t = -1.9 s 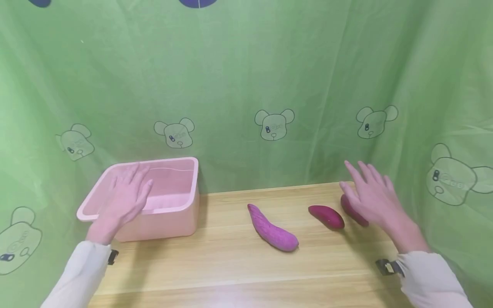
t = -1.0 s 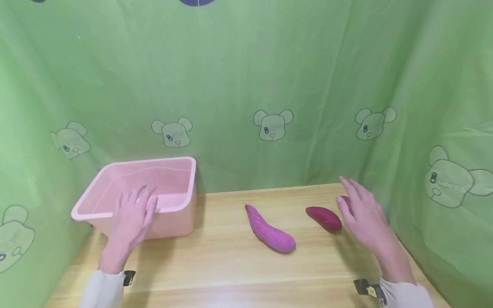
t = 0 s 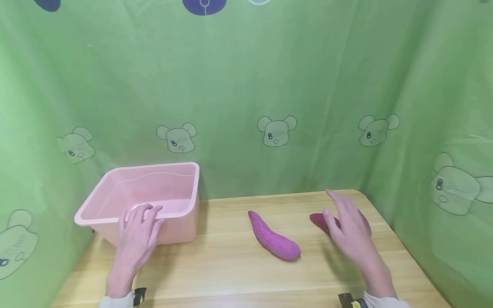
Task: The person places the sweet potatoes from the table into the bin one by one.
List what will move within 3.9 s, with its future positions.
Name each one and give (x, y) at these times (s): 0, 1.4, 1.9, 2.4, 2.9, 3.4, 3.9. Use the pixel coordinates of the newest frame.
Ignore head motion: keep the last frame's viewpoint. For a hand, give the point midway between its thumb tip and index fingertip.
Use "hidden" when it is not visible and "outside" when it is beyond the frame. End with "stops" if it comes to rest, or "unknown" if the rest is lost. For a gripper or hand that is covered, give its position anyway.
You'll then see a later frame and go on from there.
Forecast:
right hand: (335, 199) (306, 210) (298, 216) (291, 222) (285, 229) (283, 234) (281, 235)

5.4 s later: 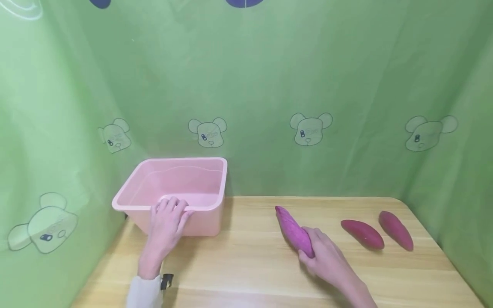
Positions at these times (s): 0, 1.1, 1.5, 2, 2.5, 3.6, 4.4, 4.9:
long purple sweet potato: (297, 235) (297, 225) (299, 222) (300, 218) (302, 216) (300, 210) (294, 204) (291, 202)
right hand: (311, 238) (311, 228) (312, 224) (313, 220) (315, 218) (313, 211) (307, 205) (303, 202)

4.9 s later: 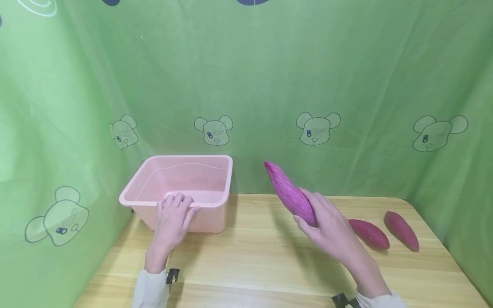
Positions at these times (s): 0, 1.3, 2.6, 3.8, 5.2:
long purple sweet potato: (297, 200) (279, 194) (262, 187) (244, 179) (226, 174)
right hand: (308, 201) (291, 195) (275, 189) (259, 181) (238, 174)

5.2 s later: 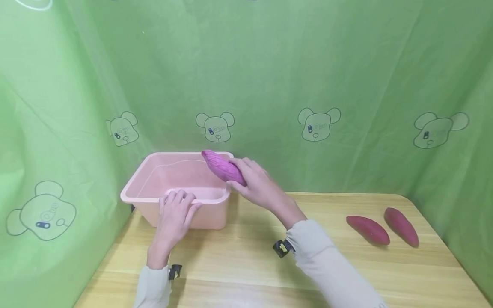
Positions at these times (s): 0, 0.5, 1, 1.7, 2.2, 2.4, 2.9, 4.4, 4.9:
long purple sweet potato: (228, 170) (222, 172) (217, 173) (209, 172) (206, 174) (207, 176) (206, 181) (198, 197) (198, 197)
right hand: (241, 171) (234, 171) (230, 172) (221, 170) (219, 172) (218, 174) (217, 176) (226, 175) (233, 180)

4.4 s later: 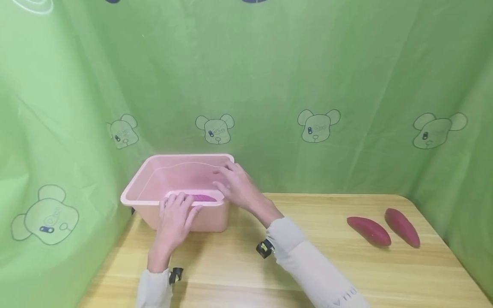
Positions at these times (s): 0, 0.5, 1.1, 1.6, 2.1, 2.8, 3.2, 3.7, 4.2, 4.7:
right hand: (226, 177) (233, 181) (244, 188) (252, 194) (261, 198) (274, 199) (281, 199) (292, 196) (299, 194) (311, 193)

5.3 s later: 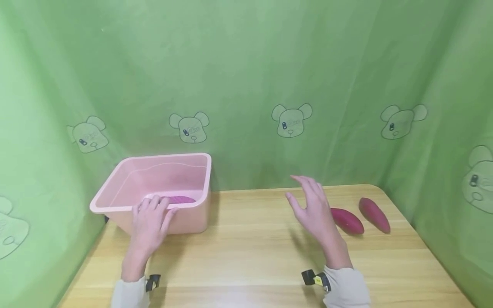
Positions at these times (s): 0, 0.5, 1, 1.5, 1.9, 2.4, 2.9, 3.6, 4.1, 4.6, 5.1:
right hand: (300, 184) (310, 184) (320, 184) (332, 187) (339, 190) (342, 194) (343, 198) (344, 204) (346, 206) (348, 209) (347, 211)

